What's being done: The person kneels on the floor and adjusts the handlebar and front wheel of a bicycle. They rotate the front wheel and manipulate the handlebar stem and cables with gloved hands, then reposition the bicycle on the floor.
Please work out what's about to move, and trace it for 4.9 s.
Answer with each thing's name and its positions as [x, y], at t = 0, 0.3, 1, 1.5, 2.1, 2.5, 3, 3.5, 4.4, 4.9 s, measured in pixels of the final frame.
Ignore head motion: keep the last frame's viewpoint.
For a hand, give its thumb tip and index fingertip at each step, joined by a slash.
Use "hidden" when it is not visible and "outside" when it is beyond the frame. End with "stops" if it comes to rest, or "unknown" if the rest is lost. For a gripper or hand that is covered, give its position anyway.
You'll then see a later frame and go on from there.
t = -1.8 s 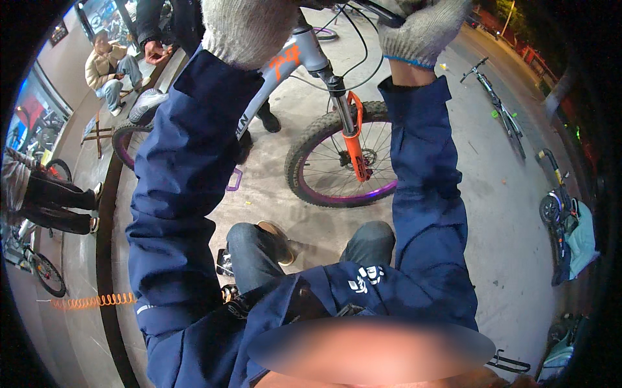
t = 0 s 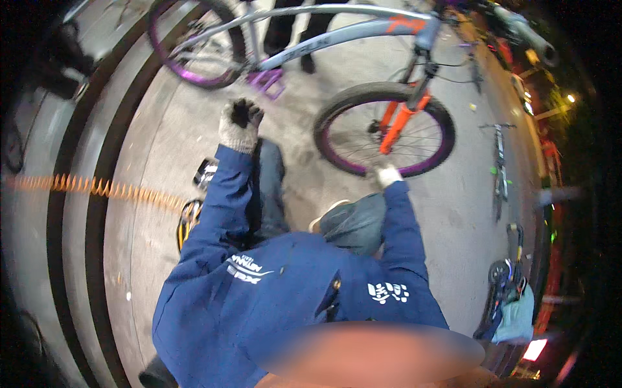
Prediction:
left hand: [227, 106]/[240, 106] [208, 178]/[216, 181] [220, 232]/[227, 230] [224, 247]/[218, 247] [215, 234]/[212, 233] [209, 242]/[207, 241] [200, 233]/[197, 229] [210, 213]/[209, 209] [216, 198]/[218, 195] [212, 191]/[213, 190]
right hand: [373, 171]/[371, 168] [381, 168]/[381, 169] [380, 158]/[381, 154] [381, 161]/[380, 159] [372, 161]/[370, 158] [362, 167]/[359, 165] [383, 147]/[380, 142] [483, 61]/[484, 53] [336, 158]/[333, 156] [346, 143]/[344, 141]

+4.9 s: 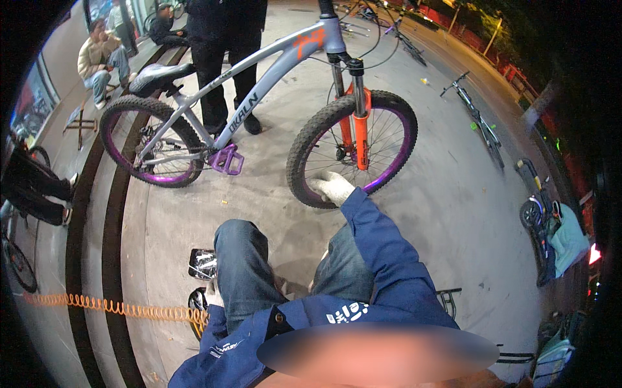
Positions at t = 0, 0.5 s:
right hand: [312, 183]/[310, 182] [365, 94]/[362, 92]

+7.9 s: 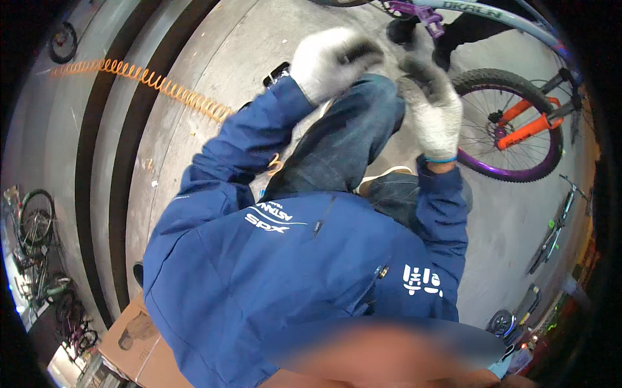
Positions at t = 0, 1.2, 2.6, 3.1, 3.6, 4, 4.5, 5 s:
silver mountain bike with orange fork and purple rims: [471, 12] [471, 12] [476, 11] [474, 12] [480, 13] [482, 14] [484, 14] [477, 13]
left hand: [373, 61]/[373, 48] [415, 45]/[419, 35] [440, 84]/[437, 87] [437, 84]/[434, 89] [436, 87]/[435, 95] [439, 90]/[438, 100] stops
right hand: [403, 84]/[410, 60] [464, 117]/[465, 112] unknown

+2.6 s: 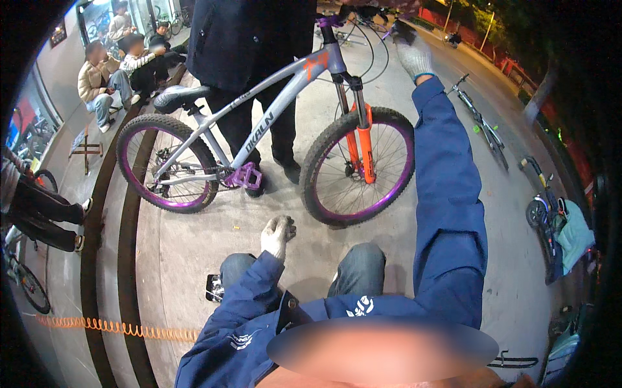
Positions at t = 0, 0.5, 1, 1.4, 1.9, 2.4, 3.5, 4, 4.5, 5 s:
left hand: [283, 218]/[287, 218] [283, 218]/[288, 219] [284, 222]/[291, 223] [287, 223]/[294, 226] [289, 224]/[296, 227] [290, 224]/[297, 227] [292, 220]/[297, 223] [286, 212]/[293, 213] [251, 211]/[259, 208] [236, 204]/[244, 201]
right hand: [393, 35]/[398, 30] [385, 15]/[385, 2] [388, 16]/outside [385, 10]/outside outside [390, 14]/[389, 7] [400, 10]/outside [385, 88]/[383, 72] [341, 212]/[344, 202] [331, 221]/[334, 209]

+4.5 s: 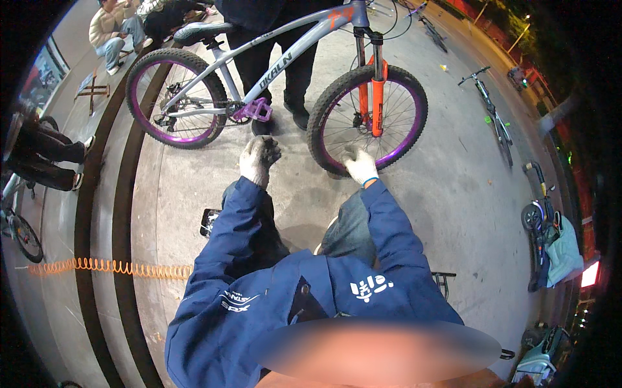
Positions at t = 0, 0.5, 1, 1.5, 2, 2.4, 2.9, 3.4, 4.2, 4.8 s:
left hand: [258, 139]/[266, 138] [243, 131]/[251, 130] [229, 138]/[244, 138] [233, 139]/[245, 139] [236, 136]/[247, 138] [237, 137]/[246, 137] [236, 136]/[247, 137] [232, 139]/[243, 140] [221, 136]/[234, 137] [228, 133]/[242, 136]
right hand: [345, 156]/[349, 146] [334, 161]/[338, 152] [337, 162]/[338, 155] [348, 154]/[348, 146] [367, 142]/[369, 137] [368, 143]/[371, 137] [368, 143]/[371, 137] [365, 144]/[365, 141] [362, 144]/[365, 137] [368, 141]/[369, 135]

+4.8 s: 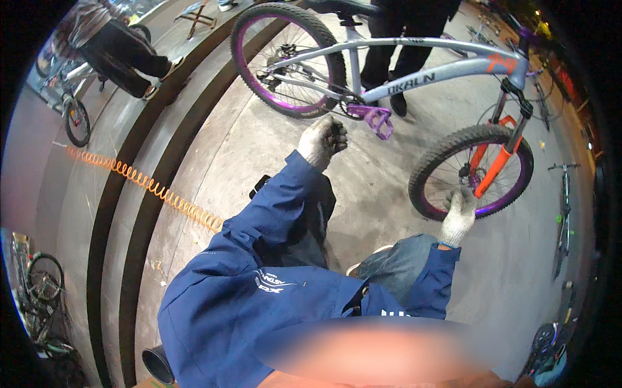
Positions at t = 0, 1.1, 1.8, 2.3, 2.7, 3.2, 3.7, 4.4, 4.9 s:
left hand: [325, 115]/[337, 124] [295, 107]/[309, 114] [291, 106]/[305, 112] [285, 106]/[298, 111] [279, 104]/[293, 109] [277, 103]/[290, 109] [269, 99]/[284, 104] [218, 100]/[231, 100] [200, 101]/[208, 99]
right hand: [457, 194]/[461, 189] [437, 181]/[442, 175] [432, 178]/[438, 173] [426, 175]/[432, 170] [420, 173]/[427, 166] [415, 170]/[420, 165] [405, 157]/[411, 154] [324, 127]/[334, 124] [265, 114]/[274, 112]

